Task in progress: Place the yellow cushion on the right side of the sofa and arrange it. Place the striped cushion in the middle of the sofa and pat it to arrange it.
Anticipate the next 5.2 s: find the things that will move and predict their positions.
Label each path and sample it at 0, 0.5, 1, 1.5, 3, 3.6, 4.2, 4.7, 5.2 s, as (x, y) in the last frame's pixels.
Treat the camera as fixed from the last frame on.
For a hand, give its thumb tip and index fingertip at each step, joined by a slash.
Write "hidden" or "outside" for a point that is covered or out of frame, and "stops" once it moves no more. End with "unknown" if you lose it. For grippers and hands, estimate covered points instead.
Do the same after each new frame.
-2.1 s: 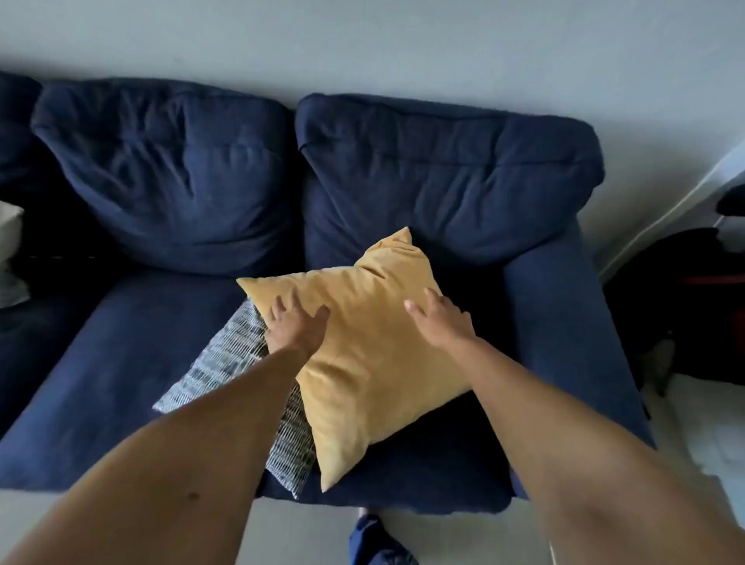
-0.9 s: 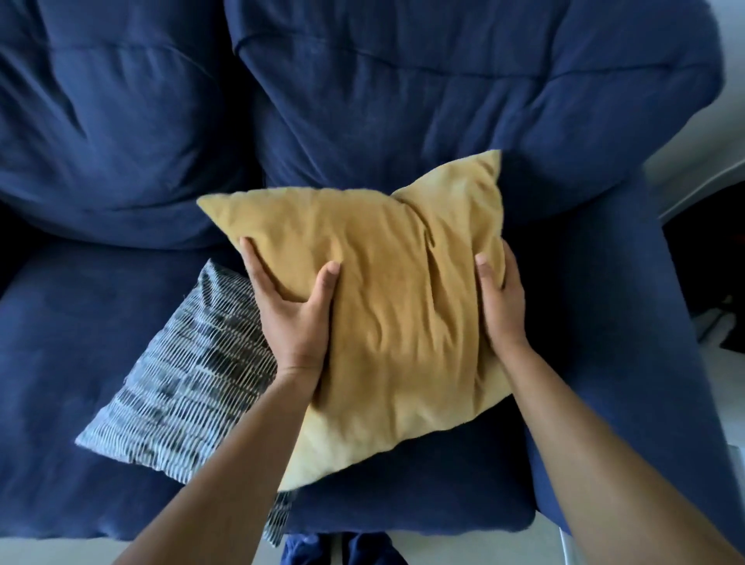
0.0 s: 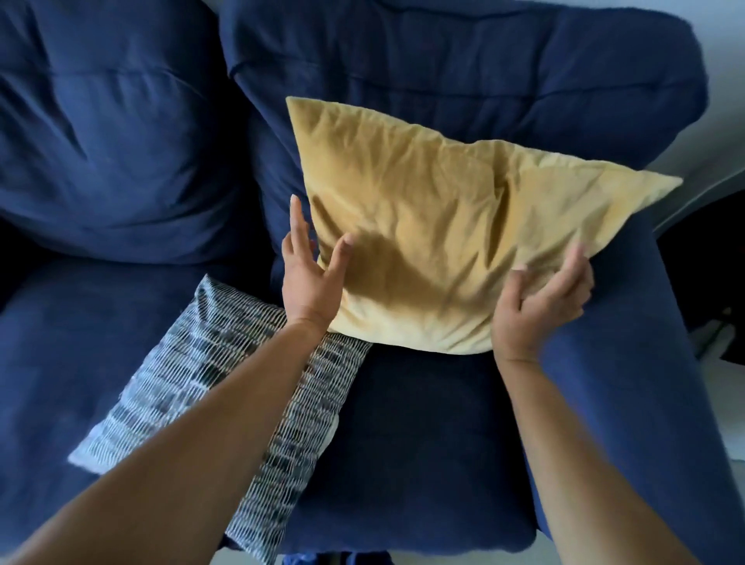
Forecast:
black and white striped cushion: (215, 379) (215, 379) (194, 401) (139, 413) (101, 219) (94, 211) (94, 214) (106, 214) (106, 214)
left hand: (348, 235)/(296, 200) (202, 324)/(188, 310) (166, 358)/(142, 339) (141, 357)/(135, 321) (9, 190)/outside outside outside (33, 189)/(7, 145) (75, 211)/(56, 171)
right hand: (524, 265)/(575, 245) (307, 339)/(324, 325) (273, 349)/(311, 323) (186, 321)/(248, 299) (160, 203)/(228, 185) (177, 169)/(194, 164) (169, 152)/(162, 152) (58, 196)/(48, 145) (96, 203)/(95, 157)

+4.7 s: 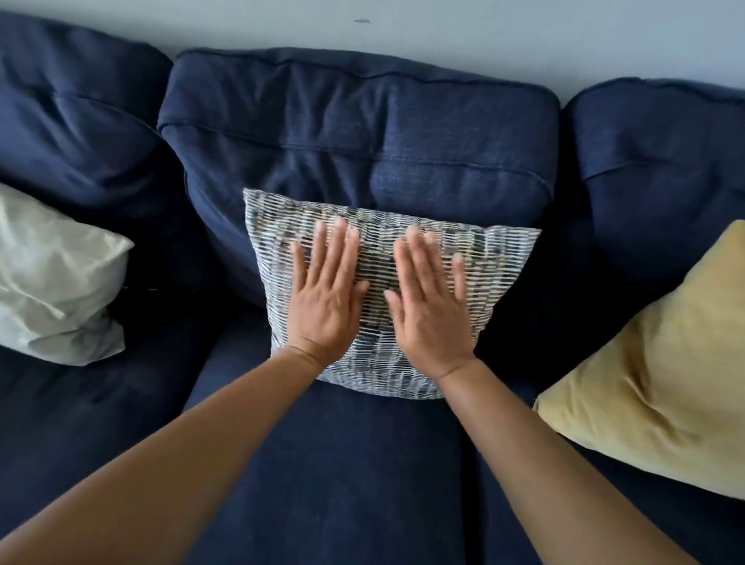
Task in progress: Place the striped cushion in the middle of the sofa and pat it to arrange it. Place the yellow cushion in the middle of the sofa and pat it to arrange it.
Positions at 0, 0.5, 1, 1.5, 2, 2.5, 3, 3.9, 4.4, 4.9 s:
yellow cushion: (675, 379) (675, 379) (675, 379) (675, 379) (675, 379) (675, 379) (675, 379) outside outside outside
left hand: (363, 277)/(350, 232) (374, 296)/(364, 254) (380, 249)/(369, 206) (375, 261)/(361, 218) (346, 266)/(331, 222) (316, 259)/(303, 221) (385, 295)/(391, 266) outside/(671, 258) (692, 277)/(687, 284) (670, 246)/(678, 258)
right hand: (389, 287)/(404, 238) (399, 290)/(414, 246) (405, 257)/(423, 214) (430, 268)/(461, 226) (467, 271)/(497, 229) (473, 271)/(491, 230) (548, 304)/(549, 286) outside outside outside

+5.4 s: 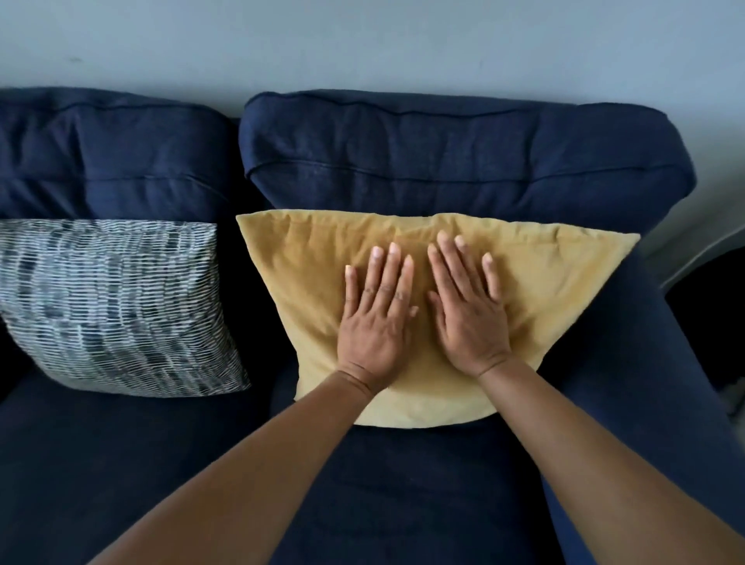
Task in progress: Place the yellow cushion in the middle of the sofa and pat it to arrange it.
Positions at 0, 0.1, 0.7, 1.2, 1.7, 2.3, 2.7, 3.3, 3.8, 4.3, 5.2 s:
left hand: (412, 300)/(402, 255) (394, 289)/(384, 248) (354, 235)/(331, 197) (410, 319)/(399, 277) (419, 340)/(404, 296) (423, 305)/(408, 262) (348, 242)/(327, 205) (335, 223)/(318, 190) (266, 207)/(246, 187) (398, 247)/(382, 198) (382, 279)/(360, 231)
right hand: (433, 286)/(438, 243) (444, 287)/(449, 247) (513, 253)/(539, 227) (431, 305)/(439, 261) (474, 319)/(504, 278) (463, 313)/(484, 268) (514, 257)/(535, 221) (525, 240)/(536, 215) (587, 215)/(598, 192) (472, 240)/(487, 188) (464, 289)/(471, 246)

